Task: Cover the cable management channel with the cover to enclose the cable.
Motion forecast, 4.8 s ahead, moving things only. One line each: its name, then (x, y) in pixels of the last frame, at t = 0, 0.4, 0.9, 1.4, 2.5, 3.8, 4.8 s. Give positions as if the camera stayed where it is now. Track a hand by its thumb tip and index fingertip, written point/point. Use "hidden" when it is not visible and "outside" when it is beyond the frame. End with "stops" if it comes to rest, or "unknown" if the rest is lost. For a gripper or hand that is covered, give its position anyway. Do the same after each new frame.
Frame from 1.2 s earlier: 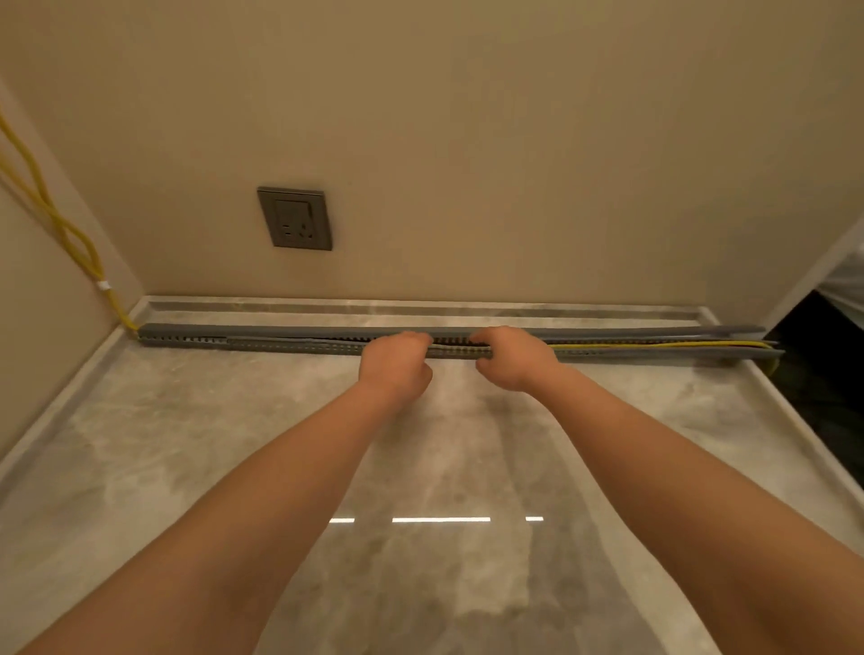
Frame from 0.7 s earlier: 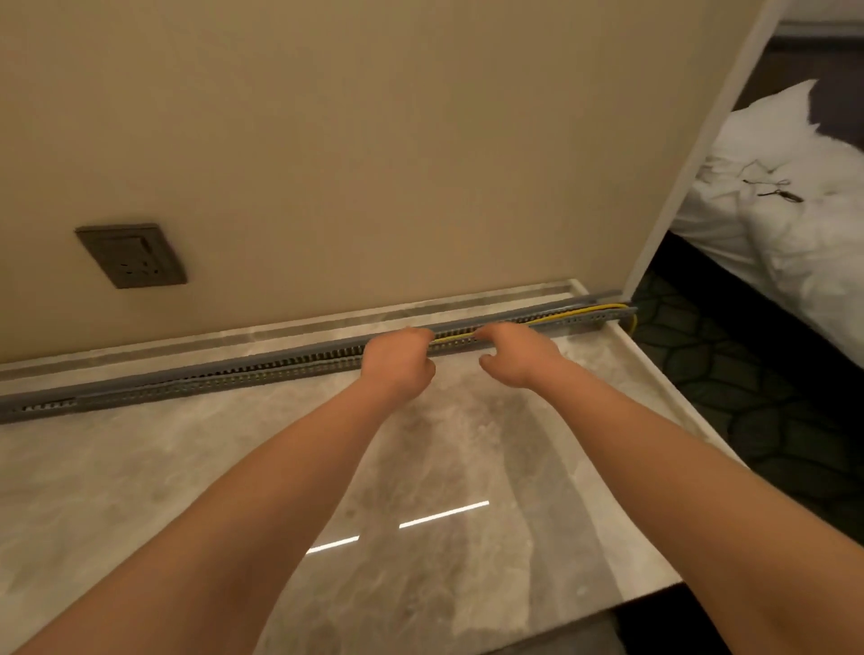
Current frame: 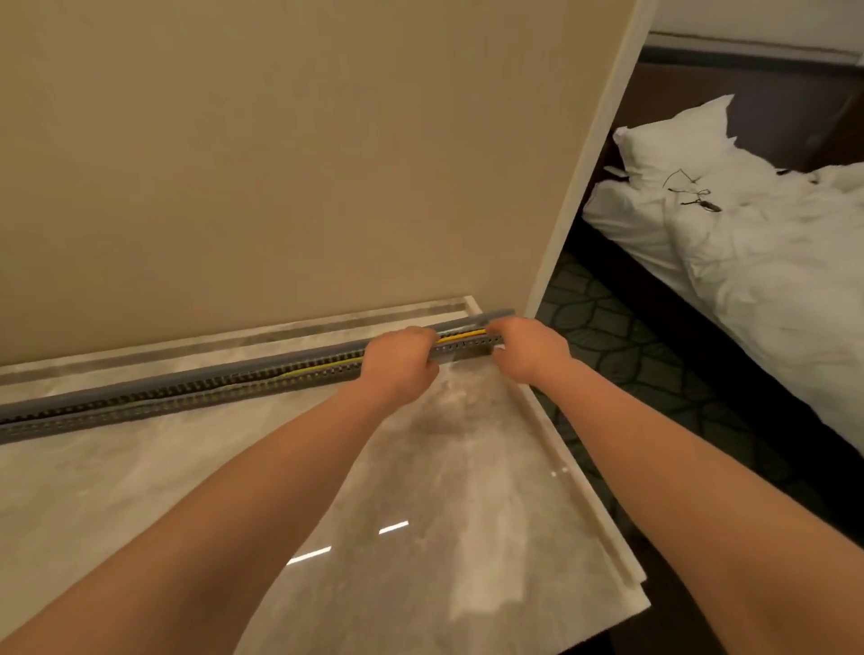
long gray channel cover: (189, 380) (189, 380) (210, 370) (208, 373) (211, 378) (212, 370) (223, 351)
gray slotted cable channel: (189, 398) (243, 384) (258, 368) (252, 374) (255, 378) (257, 370) (267, 351)
yellow cable: (459, 336) (516, 321) (517, 305) (540, 341) stops
left hand: (428, 355)/(432, 338) (484, 319)/(479, 310) (484, 305)/(470, 307) (487, 309)/(474, 310) (475, 322)/(473, 313) (474, 321)/(466, 312) (481, 317)/(471, 303)
right hand: (497, 348)/(483, 332) (511, 332)/(501, 325) (500, 322)/(507, 306) (508, 317)/(499, 304) (508, 323)/(498, 314) (499, 324)/(494, 322) (497, 311)/(495, 309)

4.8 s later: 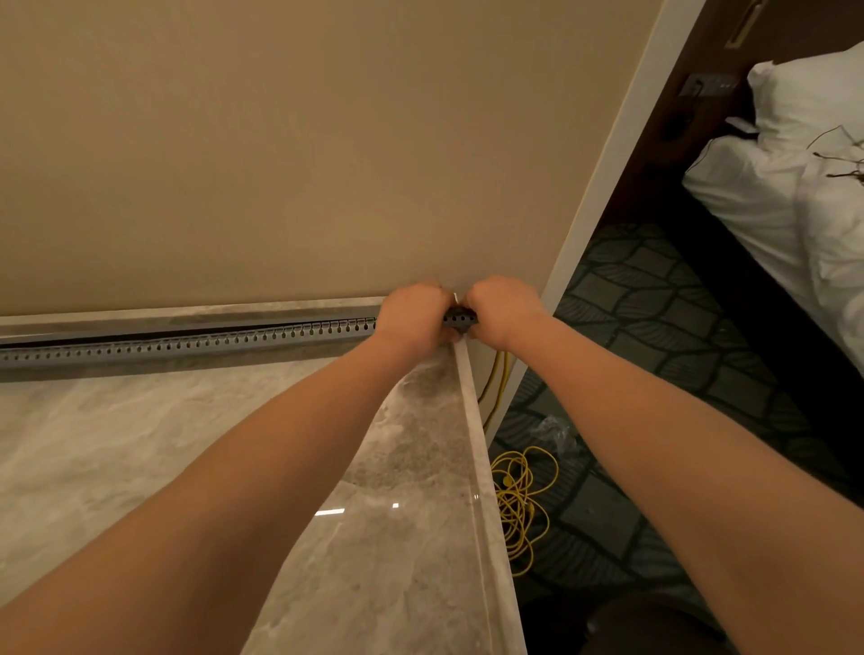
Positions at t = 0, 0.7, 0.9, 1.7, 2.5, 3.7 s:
long gray channel cover: (149, 328) (142, 330) (132, 335) (106, 374) (72, 369) (79, 323)
gray slotted cable channel: (149, 348) (142, 352) (133, 358) (111, 393) (76, 387) (82, 339)
left hand: (453, 327)/(446, 305) (450, 323)/(444, 309) (452, 329)/(447, 315) (276, 372)/(288, 345) outside outside
right hand: (475, 323)/(476, 319) (478, 318)/(475, 318) (480, 320)/(474, 318) (342, 373)/(337, 350) (138, 359)/(138, 364) (153, 324)/(154, 314)

